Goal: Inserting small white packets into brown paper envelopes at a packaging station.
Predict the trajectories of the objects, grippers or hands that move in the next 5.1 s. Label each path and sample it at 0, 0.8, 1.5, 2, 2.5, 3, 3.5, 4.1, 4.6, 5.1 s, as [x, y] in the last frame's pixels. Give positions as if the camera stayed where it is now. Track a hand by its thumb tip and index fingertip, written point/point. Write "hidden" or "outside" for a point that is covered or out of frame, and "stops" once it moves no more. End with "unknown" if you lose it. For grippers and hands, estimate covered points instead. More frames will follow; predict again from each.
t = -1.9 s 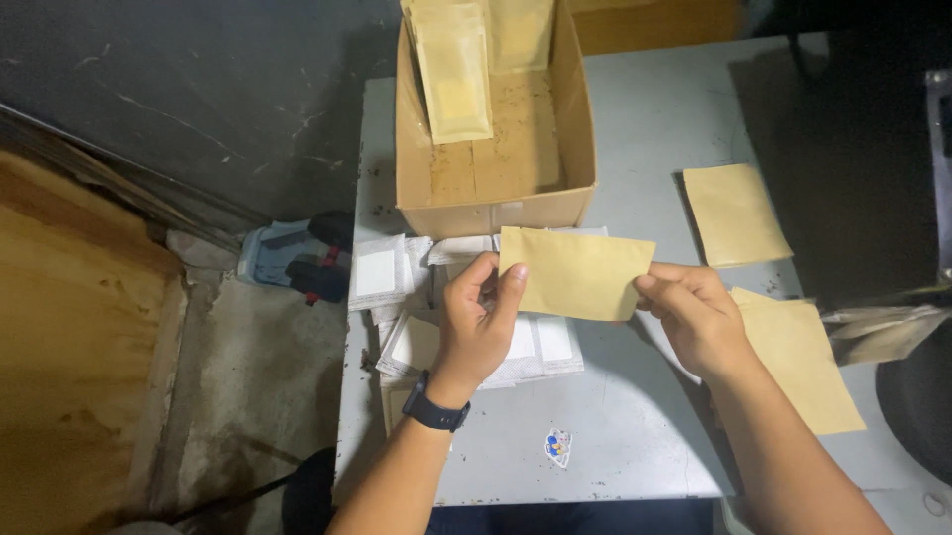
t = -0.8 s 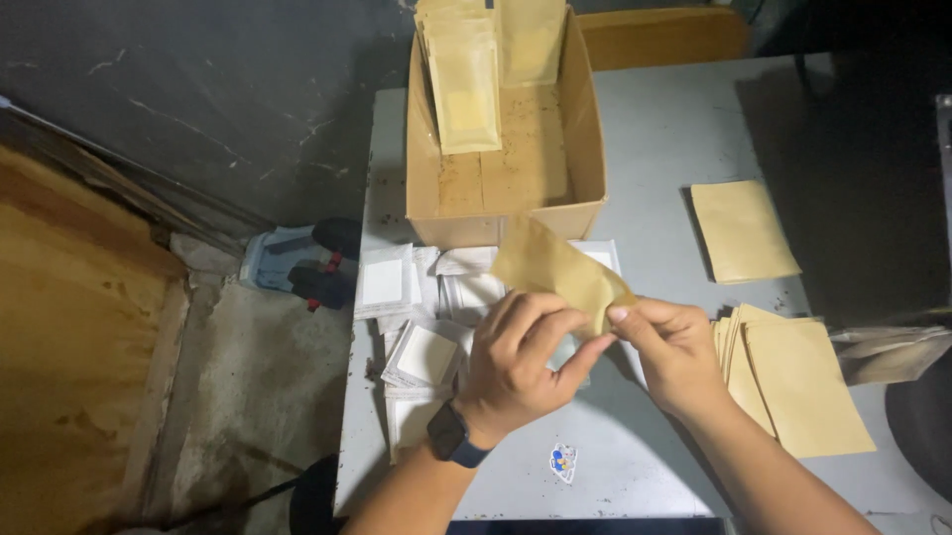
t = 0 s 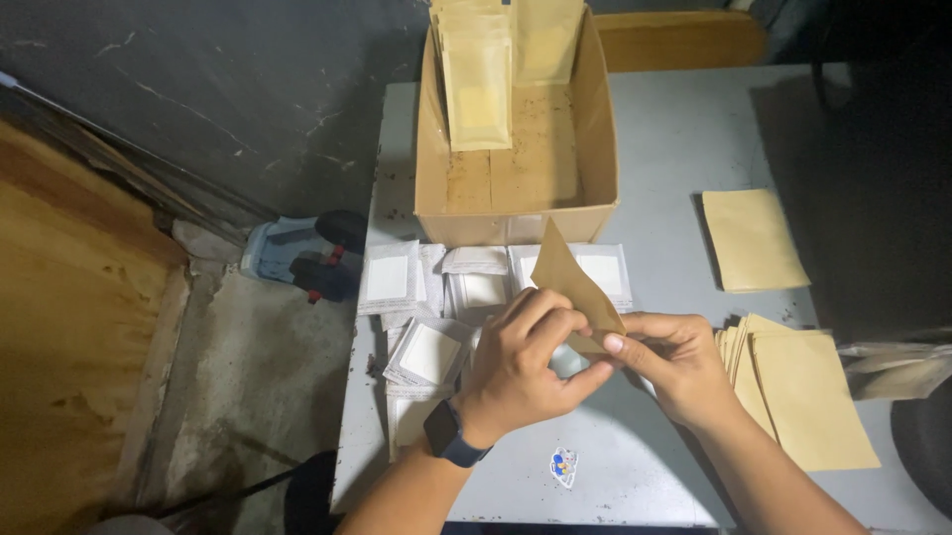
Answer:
brown paper envelope: [576, 290] [576, 289] [575, 291] [566, 281] [576, 282] [554, 274] [547, 282] [559, 292] [548, 303] [537, 318]
left hand: [610, 349]/[584, 338] [608, 355]/[581, 339] [602, 354]/[575, 336] [587, 329]/[583, 338] [595, 340]/[587, 352] [583, 320]/[574, 337] [574, 321]/[581, 326] [586, 319]/[592, 324] [548, 326]/[550, 261] [506, 300]/[528, 243]
right hand: [599, 340]/[589, 326] [602, 335]/[589, 326] [617, 331]/[591, 322] [606, 335]/[597, 311] [611, 334]/[613, 316] [616, 338]/[620, 343] [606, 347]/[608, 338] [624, 320]/[624, 304] [611, 347]/[610, 348] [591, 360]/[582, 353]

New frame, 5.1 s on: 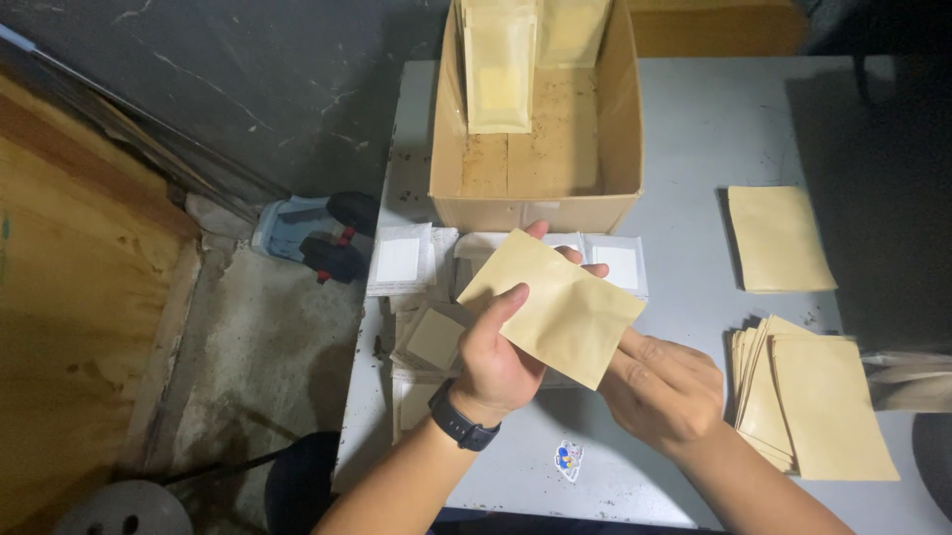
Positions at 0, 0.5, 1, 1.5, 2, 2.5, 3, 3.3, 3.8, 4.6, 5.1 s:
brown paper envelope: [552, 308] [540, 307] [549, 319] [551, 316] [553, 318] [539, 314] [467, 277] [462, 276] [476, 277] [548, 286] [546, 271]
small white packet: hidden hidden hidden hidden hidden hidden hidden [560, 347] [597, 314] [656, 291] [632, 295]
left hand: [522, 287]/[547, 229] [521, 290]/[555, 248] [547, 313]/[584, 273] [565, 323]/[588, 276] [575, 334]/[588, 277] [562, 312]/[562, 258] [473, 261]/[471, 224] [467, 258]/[469, 221] [492, 264]/[488, 202] [537, 266]/[489, 216] [592, 314]/[587, 305]
right hand: [606, 353]/[596, 346] [589, 363]/[578, 362] [576, 389]/[589, 384] [575, 389]/[585, 390] [571, 390]/[580, 392] [571, 383]/[582, 383] [529, 405]/[537, 320] [541, 378]/[531, 353] [631, 319]/[629, 323] [658, 293]/[653, 282] [620, 313]/[622, 305]

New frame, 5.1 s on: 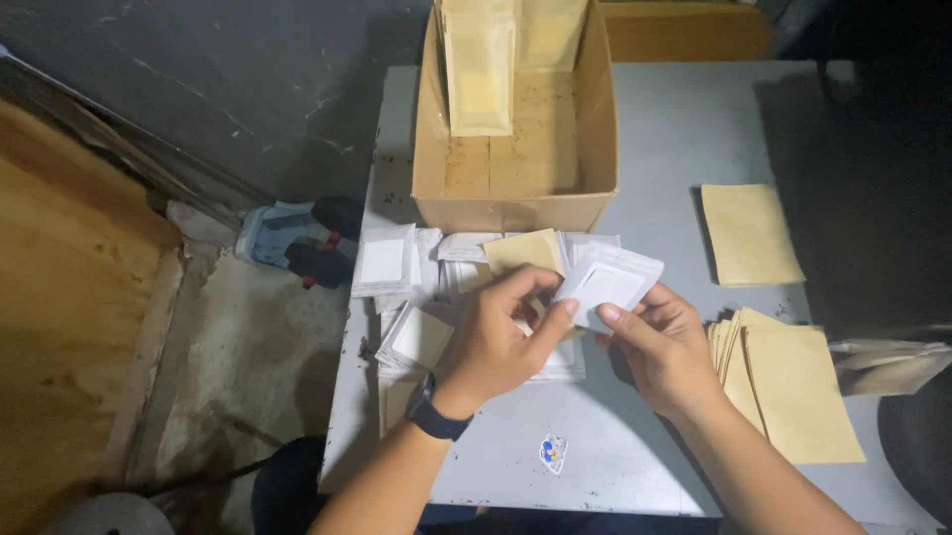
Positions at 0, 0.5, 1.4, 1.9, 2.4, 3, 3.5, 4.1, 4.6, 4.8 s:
small white packet: [608, 287] [596, 305] [610, 302] [610, 305] [621, 300] [624, 297] [625, 301] [612, 307] [609, 319] [607, 319]
left hand: [570, 305]/[565, 297] [562, 299]/[559, 297] [566, 312]/[565, 308] [565, 317]/[562, 318] [579, 334]/[563, 338] [585, 336]/[566, 343] [586, 335]/[564, 342] [574, 328]/[557, 337] [563, 309]/[553, 314] [558, 307]/[548, 314]
right hand: [598, 306]/[600, 297] [576, 341]/[581, 343] [593, 310]/[599, 319] [575, 320]/[584, 334] [603, 312]/[601, 318] [600, 308]/[599, 315] [597, 311]/[597, 323] [594, 321]/[611, 343] [585, 332]/[614, 353] [583, 332]/[607, 352]

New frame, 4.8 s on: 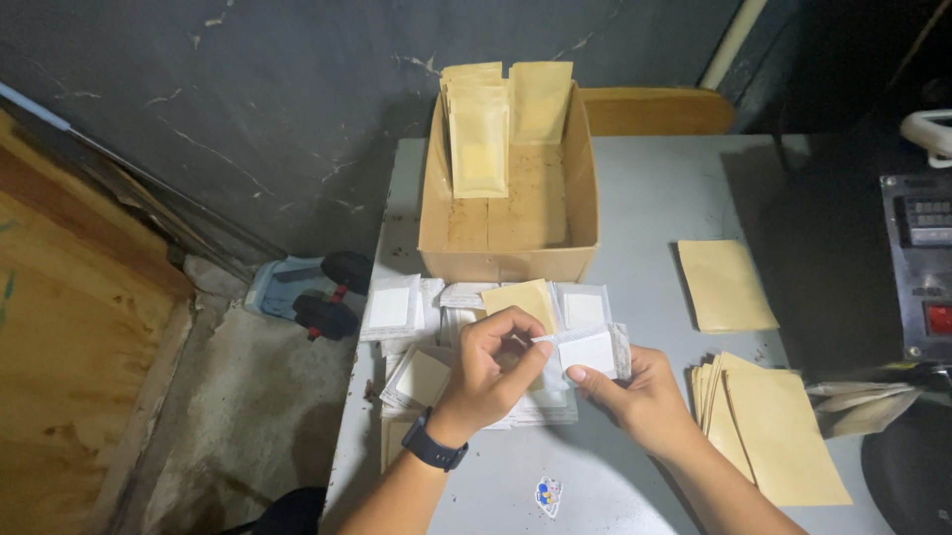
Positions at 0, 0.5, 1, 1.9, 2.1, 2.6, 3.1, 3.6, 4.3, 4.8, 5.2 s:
brown paper envelope: [519, 308] [519, 308] [519, 308] [519, 308] [519, 308] [522, 347] [523, 324] [524, 328] [508, 352] stops
small white packet: [588, 352] [605, 337] [596, 341] [591, 358] [596, 345] [601, 339] [599, 335] stops
left hand: [546, 343]/[538, 350] [548, 344]/[542, 352] [559, 352]/[548, 361] [557, 356]/[556, 356] [518, 314]/[516, 311] [514, 323]/[502, 275] [487, 299]/[473, 273] [568, 353]/[547, 341] [574, 379]/[555, 376] [571, 371]/[560, 369] [572, 373]/[562, 371]
right hand: [573, 370]/[595, 390] [595, 355]/[604, 377] [589, 355]/[590, 367] [577, 364]/[577, 368] [582, 346]/[586, 348] [598, 346]/[619, 301] [616, 328]/[593, 322] [576, 354]/[578, 358] [581, 381]/[565, 345] stops

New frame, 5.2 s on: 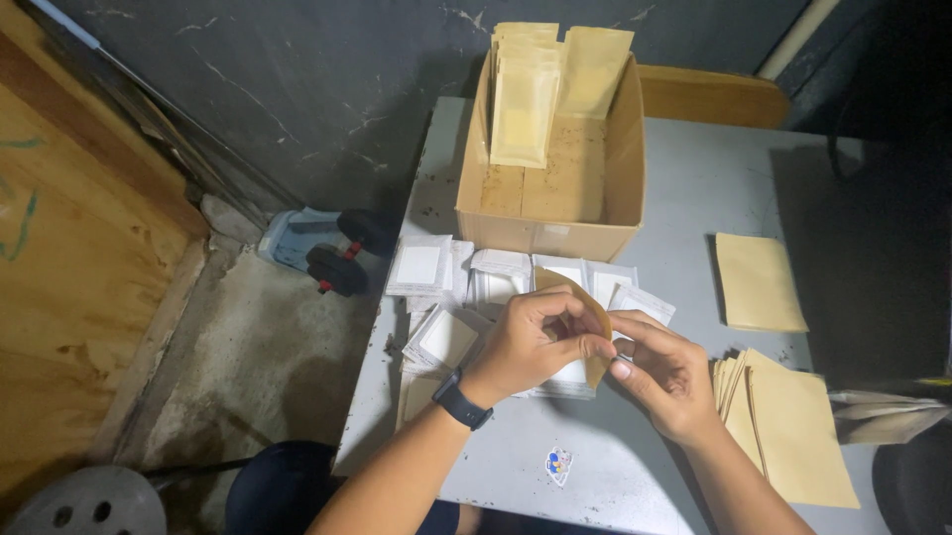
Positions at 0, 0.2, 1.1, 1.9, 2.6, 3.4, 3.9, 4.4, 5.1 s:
brown paper envelope: [580, 314] [580, 316] [573, 284] [578, 289] [549, 273] [554, 272] [589, 289] [556, 293] [491, 280]
left hand: [614, 347]/[603, 345] [612, 346]/[602, 343] [606, 335]/[589, 342] [602, 343]/[592, 348] [593, 319]/[589, 329] [601, 331]/[591, 334] [606, 360]/[586, 371] [554, 299]/[537, 243] [502, 256]/[477, 234]
right hand: [616, 364]/[602, 320] [616, 367]/[601, 322] [619, 378]/[604, 313] [613, 351]/[612, 334] [630, 346]/[625, 357] [615, 354]/[615, 339] [617, 381]/[619, 363] [566, 399]/[577, 362] [614, 327]/[670, 265]

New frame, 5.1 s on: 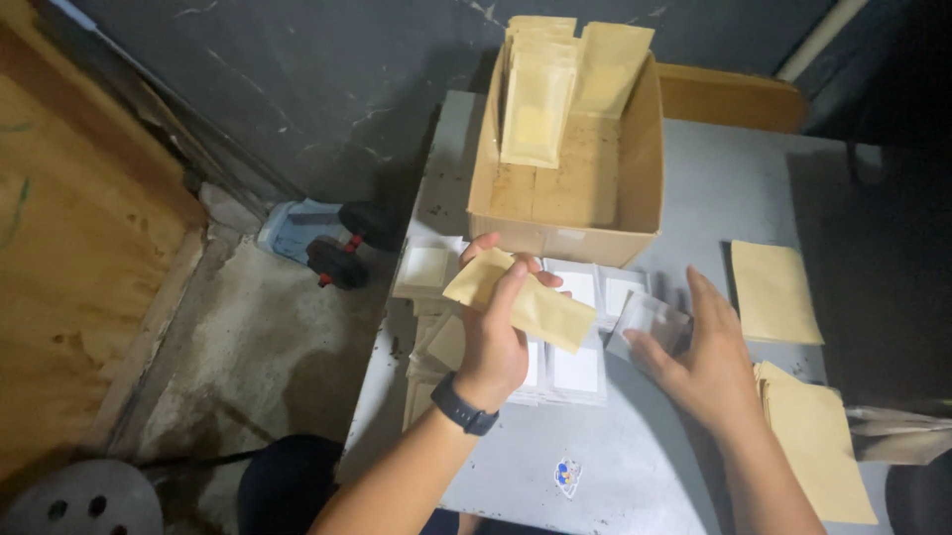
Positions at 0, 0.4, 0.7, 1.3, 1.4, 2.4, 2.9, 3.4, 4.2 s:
brown paper envelope: [519, 300] [517, 297] [530, 304] [553, 315] [553, 315] [554, 310] stops
small white packet: [650, 330] [648, 343] [662, 359] [643, 354] [643, 353] [649, 345] [656, 344] [656, 334] [655, 354]
left hand: [517, 263]/[491, 238] [518, 264]/[487, 237] [536, 276]/[499, 238] [571, 297]/[524, 245] [570, 296]/[523, 244] [575, 296]/[519, 246] [574, 294]/[520, 251] [569, 292]/[515, 253] [557, 284]/[521, 251]
right hand: [629, 337]/[689, 274] [635, 351]/[663, 317] [654, 340]/[651, 347] [634, 352]/[631, 320] [630, 357]/[630, 319] [630, 342]/[636, 322] [638, 336]/[646, 321] [646, 331]/[654, 320] [642, 350]/[637, 333]

